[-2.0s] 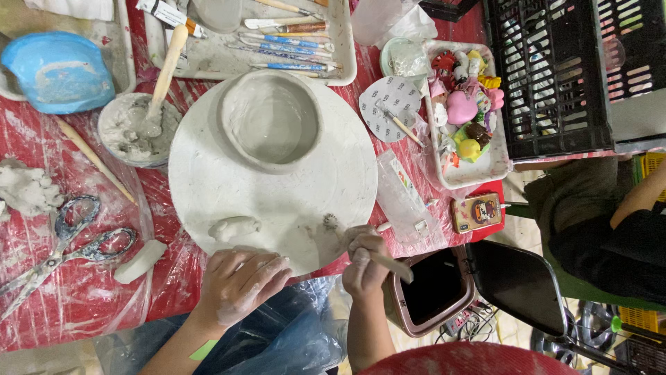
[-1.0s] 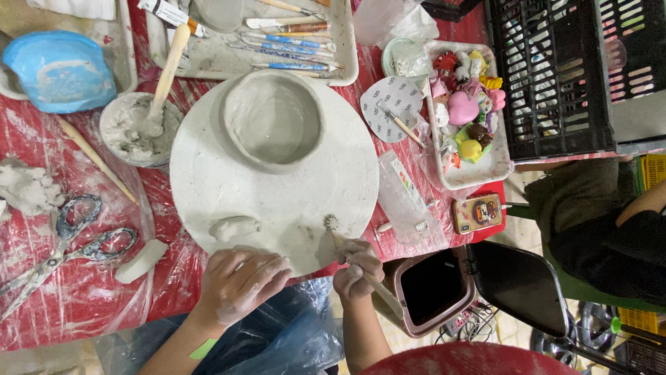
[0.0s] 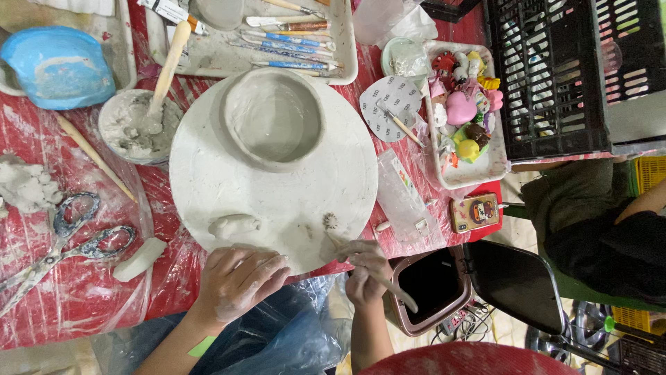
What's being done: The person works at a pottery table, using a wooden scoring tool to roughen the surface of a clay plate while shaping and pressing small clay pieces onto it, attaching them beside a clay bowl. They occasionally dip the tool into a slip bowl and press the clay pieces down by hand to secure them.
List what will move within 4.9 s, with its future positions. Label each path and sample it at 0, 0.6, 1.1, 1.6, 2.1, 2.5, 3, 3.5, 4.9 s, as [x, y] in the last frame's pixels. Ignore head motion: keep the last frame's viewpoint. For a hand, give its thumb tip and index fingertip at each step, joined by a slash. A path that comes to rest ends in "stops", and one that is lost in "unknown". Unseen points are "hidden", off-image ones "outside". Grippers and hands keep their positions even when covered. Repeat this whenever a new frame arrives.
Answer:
wooden sculpting tool: [373, 272] [362, 279] [390, 260] [348, 292] [346, 240] [326, 206] [312, 200] [278, 183] [335, 259]
round white pottery turntable: [274, 174] [274, 174] [274, 175] [280, 172] [287, 171] [289, 172] [287, 173] stops
small ridged clay flower: [330, 220] [330, 220] [324, 224] [280, 233] stops
left hand: [286, 269]/[282, 257] [287, 270]/[284, 257] [279, 263]/[273, 252] [280, 294]/[283, 283] [160, 240]/[138, 224] [255, 263]/[231, 226] [255, 263]/[231, 226] [253, 263]/[230, 226] [259, 265]/[233, 235]
right hand: [359, 269]/[356, 258] [348, 267]/[350, 259] [388, 263]/[376, 253] [328, 292]/[324, 289] [340, 236]/[331, 231] [323, 206]/[322, 204] [309, 201]/[304, 204] [272, 190]/[268, 191] [325, 258]/[342, 257]

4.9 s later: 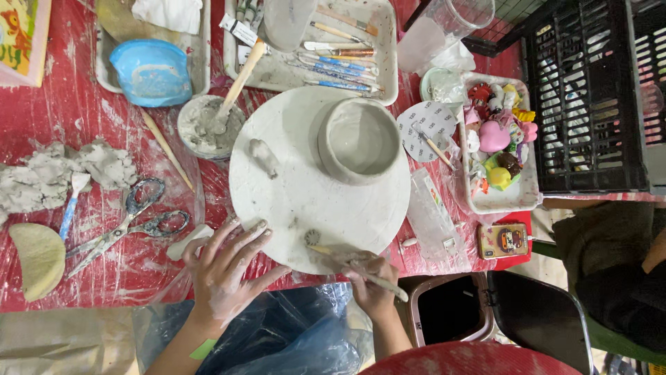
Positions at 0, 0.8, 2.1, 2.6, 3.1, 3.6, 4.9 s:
wooden sculpting tool: [357, 271] [367, 225] [314, 199] [368, 206] [358, 210] [345, 214] [345, 214]
left hand: [285, 266]/[266, 234] [284, 267]/[265, 233] [314, 264]/[296, 232] [319, 260]/[310, 227] [324, 268]/[314, 236] [316, 265]/[303, 227] [313, 276]/[305, 235]
right hand: [347, 269]/[363, 269] [361, 229]/[366, 218] [312, 202]/[310, 192] [354, 211]/[354, 203] [349, 220]/[346, 205] [343, 251]/[336, 234] [345, 263]/[333, 243]

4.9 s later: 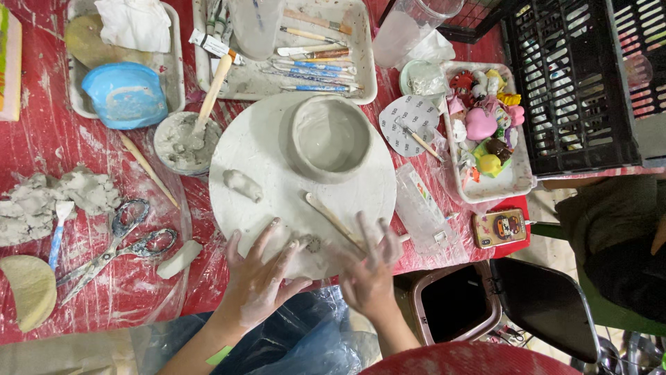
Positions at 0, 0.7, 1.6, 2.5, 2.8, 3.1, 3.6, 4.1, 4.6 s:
wooden sculpting tool: [334, 221] [334, 221] [380, 236] [366, 239] [368, 238] [369, 235] [368, 233] [364, 226] [367, 241]
left hand: [310, 281]/[296, 241] [306, 280]/[288, 239] [299, 279]/[307, 246] [302, 283]/[308, 249] [302, 283]/[308, 249] [302, 284]/[308, 249] [302, 284]/[308, 249] [301, 283]/[307, 250] [302, 282]/[299, 243]
right hand: [342, 264]/[328, 245] [336, 257]/[323, 238] [373, 238]/[376, 230] [354, 241]/[366, 236] [354, 240]/[364, 236] [355, 238]/[365, 232] [354, 237]/[361, 229] [350, 232]/[354, 222] [359, 240]/[368, 236]

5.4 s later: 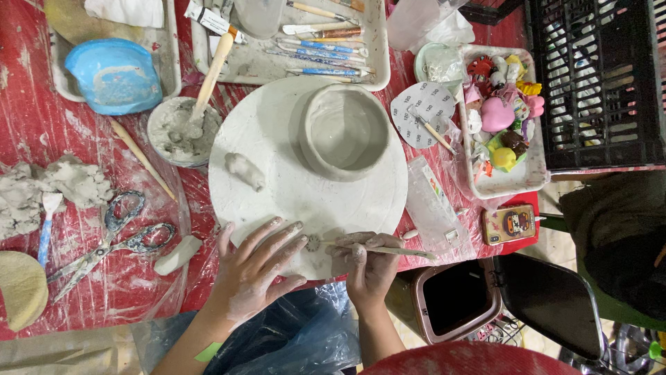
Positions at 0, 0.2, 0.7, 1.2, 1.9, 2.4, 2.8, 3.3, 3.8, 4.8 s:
wooden sculpting tool: [377, 249] [377, 247] [383, 238] [375, 234] [378, 237] [369, 234] [366, 226] [383, 266] [372, 270] [376, 263]
left hand: [305, 280]/[303, 239] [305, 280]/[303, 238] [304, 277]/[302, 237] [304, 277]/[302, 238] [303, 277]/[302, 239] [314, 273]/[311, 232] stops
right hand: [358, 245]/[370, 241] [358, 243]/[368, 241] [367, 235]/[376, 231] [357, 232]/[366, 229] [362, 234]/[372, 231] [353, 233]/[363, 228] [352, 226]/[359, 219] [362, 254]/[378, 255] [351, 262]/[370, 260] [352, 253]/[366, 252]

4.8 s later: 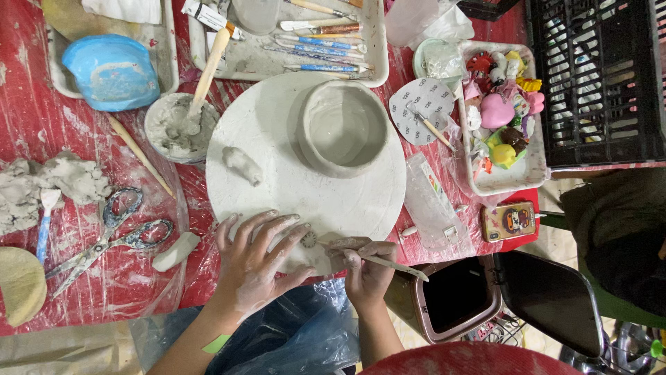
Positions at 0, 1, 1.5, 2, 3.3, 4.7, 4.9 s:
wooden sculpting tool: [375, 260] [369, 279] [366, 280] [366, 279] [368, 293] [367, 292] [363, 293]
right hand: [351, 250]/[365, 250] [352, 270]/[369, 270] [347, 270]/[365, 269] [349, 265]/[364, 266] [356, 276]/[371, 281] stops

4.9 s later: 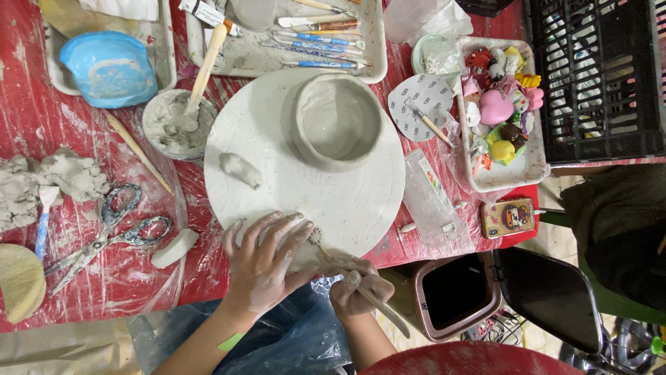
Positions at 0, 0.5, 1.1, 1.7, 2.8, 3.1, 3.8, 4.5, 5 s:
wooden sculpting tool: [362, 291] [376, 289] [368, 293] [383, 283] [385, 288] [390, 278] [386, 277] stops
small ridged clay flower: [314, 235] [331, 232] [329, 233] [329, 233] [345, 223] [351, 220] stops
left hand: [319, 266]/[309, 225] [327, 263]/[320, 228] [328, 266]/[318, 229] [326, 272]/[322, 241] [299, 276]/[300, 263] [304, 277]/[309, 264] stops
right hand: [352, 273]/[367, 279] [366, 276]/[379, 277] [357, 277]/[372, 278] [376, 275]/[382, 273] [377, 269]/[391, 276] [381, 261]/[394, 266] [375, 259]/[386, 264] stops

